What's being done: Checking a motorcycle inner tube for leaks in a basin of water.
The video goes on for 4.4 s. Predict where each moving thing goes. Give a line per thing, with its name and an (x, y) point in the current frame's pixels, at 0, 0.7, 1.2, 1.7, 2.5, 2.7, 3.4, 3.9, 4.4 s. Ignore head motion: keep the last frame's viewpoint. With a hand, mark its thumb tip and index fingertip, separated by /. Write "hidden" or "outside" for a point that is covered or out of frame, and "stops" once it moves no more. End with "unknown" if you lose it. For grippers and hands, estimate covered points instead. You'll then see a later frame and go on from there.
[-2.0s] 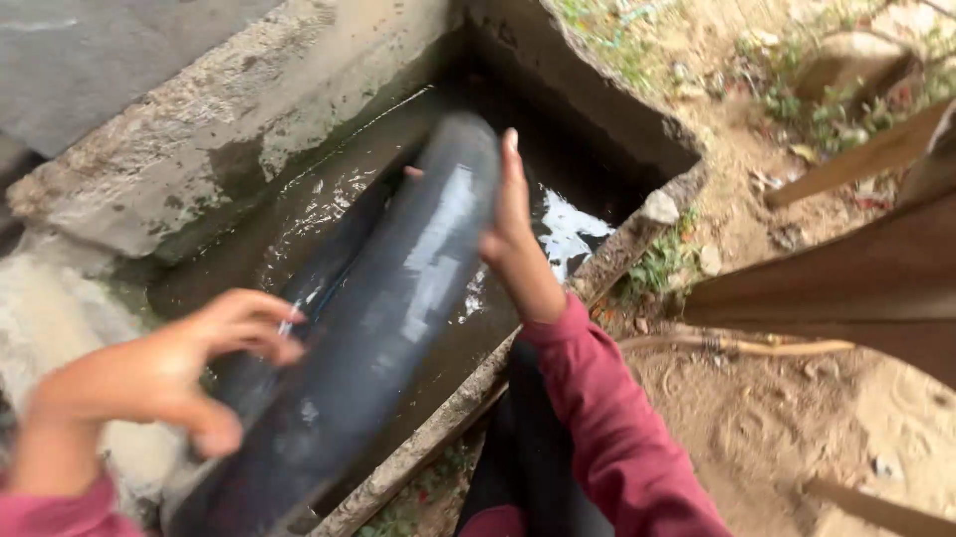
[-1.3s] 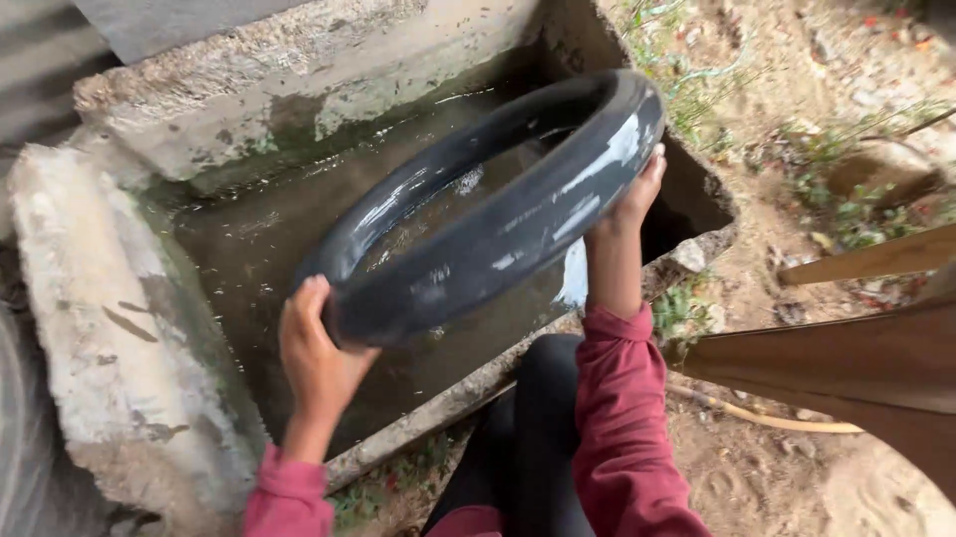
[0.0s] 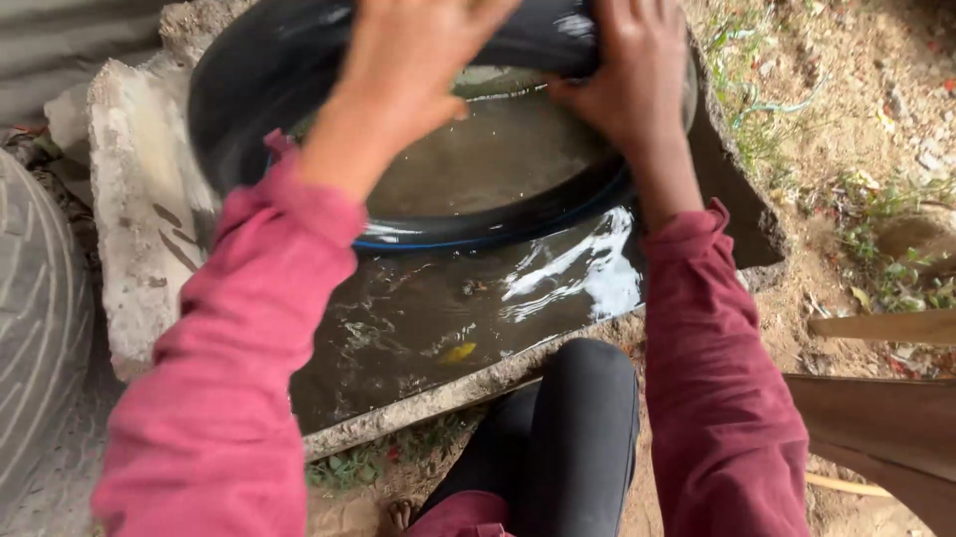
black rubber inner tube: hidden (468, 140) (476, 142) (419, 150) (478, 180) (514, 175) (468, 149) (489, 153) (470, 117)

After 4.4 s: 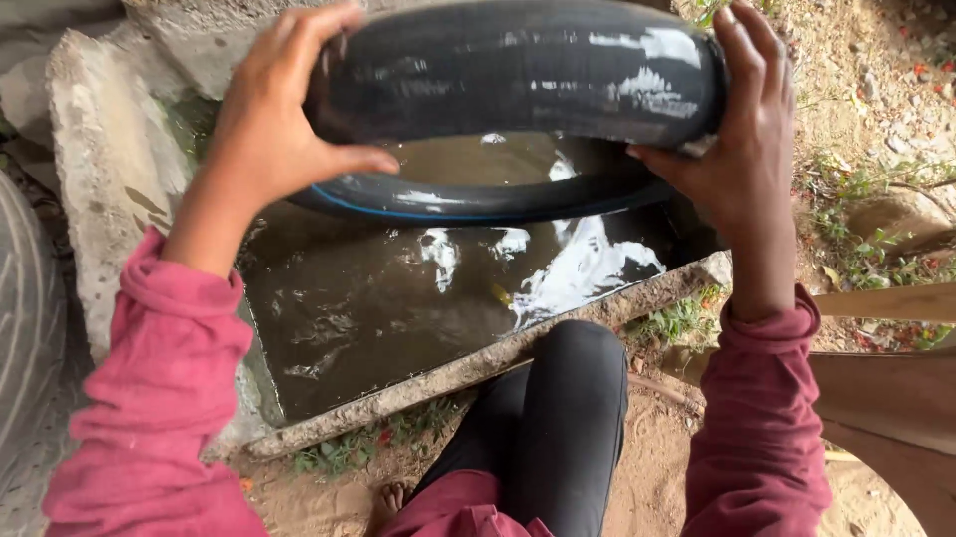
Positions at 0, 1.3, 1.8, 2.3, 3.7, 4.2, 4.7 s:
black rubber inner tube: (508, 112) (508, 115) (441, 91) (417, 134) hidden (434, 146) (444, 161)
left hand: (395, 170)/(351, 22) (348, 135)/(298, 45) unknown
right hand: (632, 152)/(727, 31) (661, 143)/(734, 53) (632, 136)/(691, 56) (588, 155)/(617, 87) (537, 147)/(559, 121) (442, 254)/(433, 237) (438, 254)/(424, 236)

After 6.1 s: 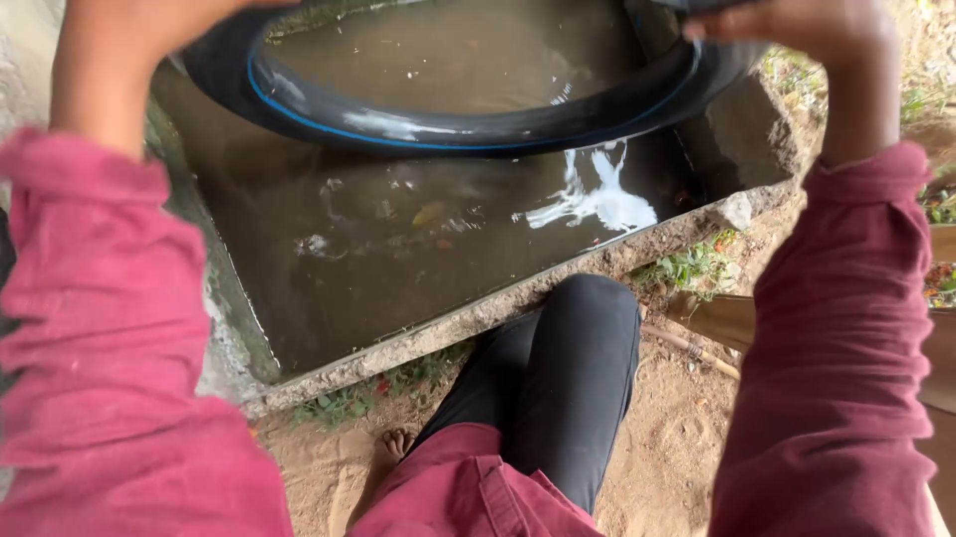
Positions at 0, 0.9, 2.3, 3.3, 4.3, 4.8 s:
black rubber inner tube: hidden (498, 89) (461, 115) (436, 126) (445, 122) (444, 122)

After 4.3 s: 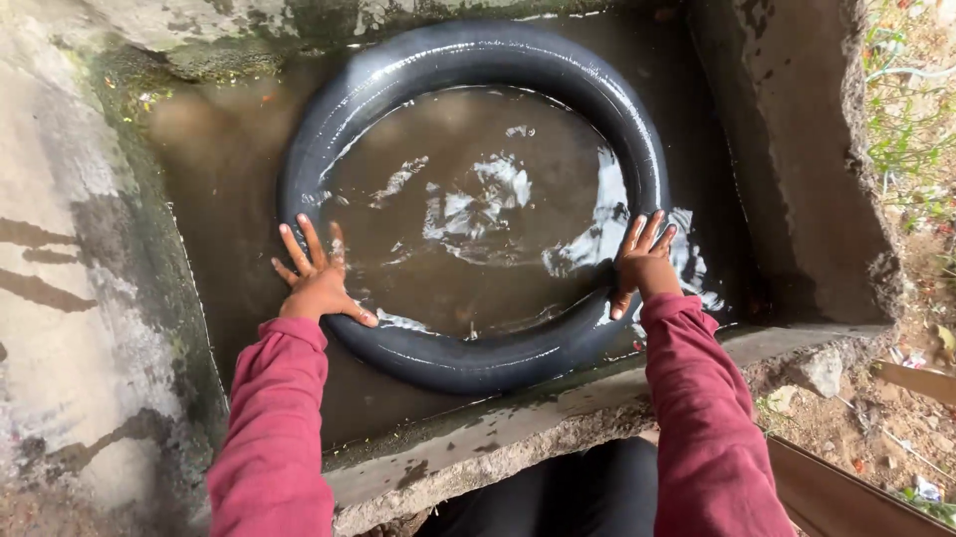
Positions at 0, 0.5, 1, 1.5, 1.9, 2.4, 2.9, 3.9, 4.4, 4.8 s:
left hand: (373, 327)/(331, 224) (373, 326)/(339, 231) (378, 315)/(336, 229) (377, 292)/(339, 230) (366, 275)/(344, 232) (370, 278)/(354, 255) (409, 351)/(378, 283) (418, 363)/(393, 301) (420, 359)/(396, 299) (426, 354)/(403, 296)
right hand: (614, 320)/(643, 217) (617, 318)/(638, 224) (611, 310)/(644, 214) (614, 307)/(643, 211) (618, 304)/(645, 210) (621, 313)/(647, 218) (620, 315)/(646, 221) (528, 349)/(579, 277) (527, 343)/(567, 277) (529, 344)/(575, 289)

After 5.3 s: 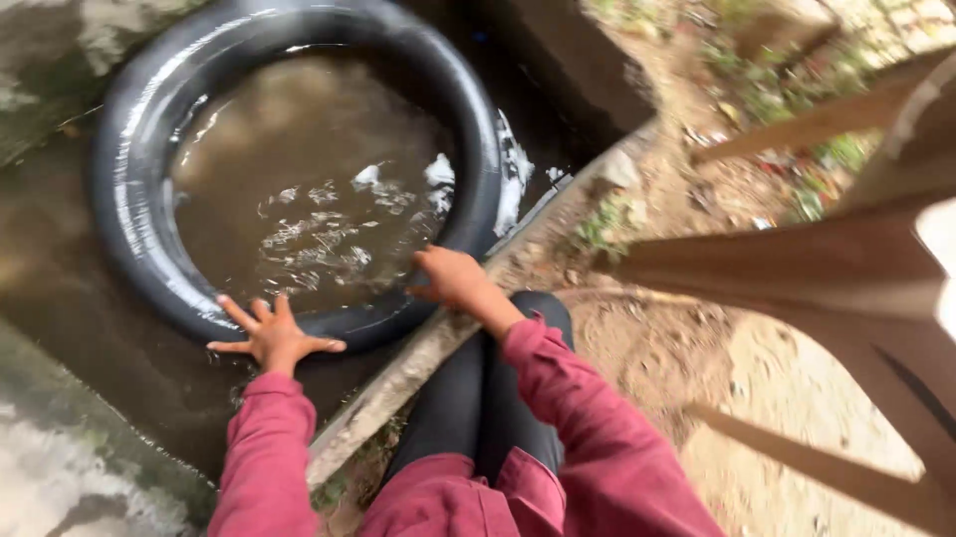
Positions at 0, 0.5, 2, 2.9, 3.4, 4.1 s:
left hand: (341, 351)/(281, 291) (349, 343)/(315, 306) (366, 340)/(318, 307) (363, 346)/(316, 317) stops
right hand: (405, 282)/(414, 253) (413, 241)/(419, 240) (389, 259)/(415, 270) (383, 226)/(388, 227) (417, 208)/(422, 213) (305, 222)/(287, 230)

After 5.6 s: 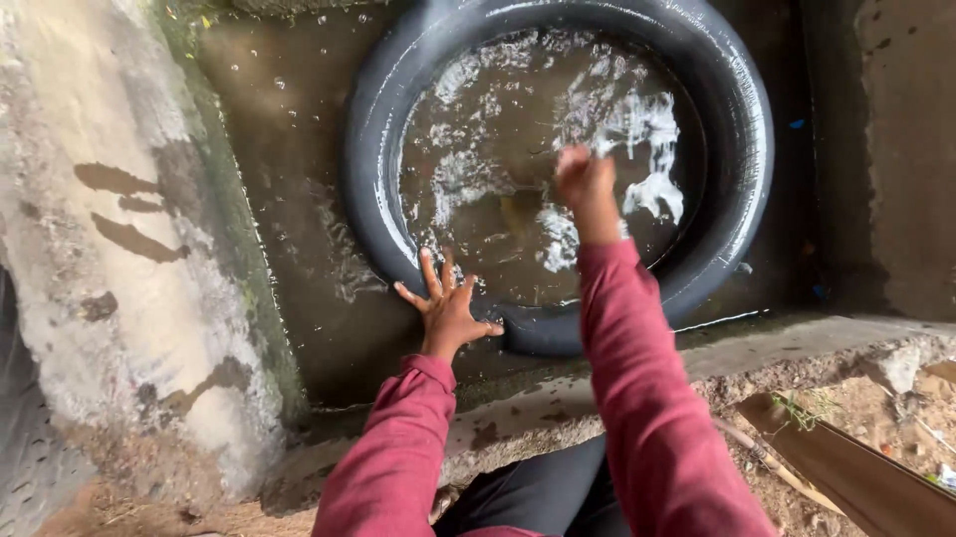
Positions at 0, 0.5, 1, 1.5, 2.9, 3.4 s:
right hand: (591, 150)/(579, 136) (471, 65)/(460, 43) (518, 175)/(509, 170) (452, 140)/(450, 120) (525, 229)/(521, 214) (560, 215)/(556, 219)

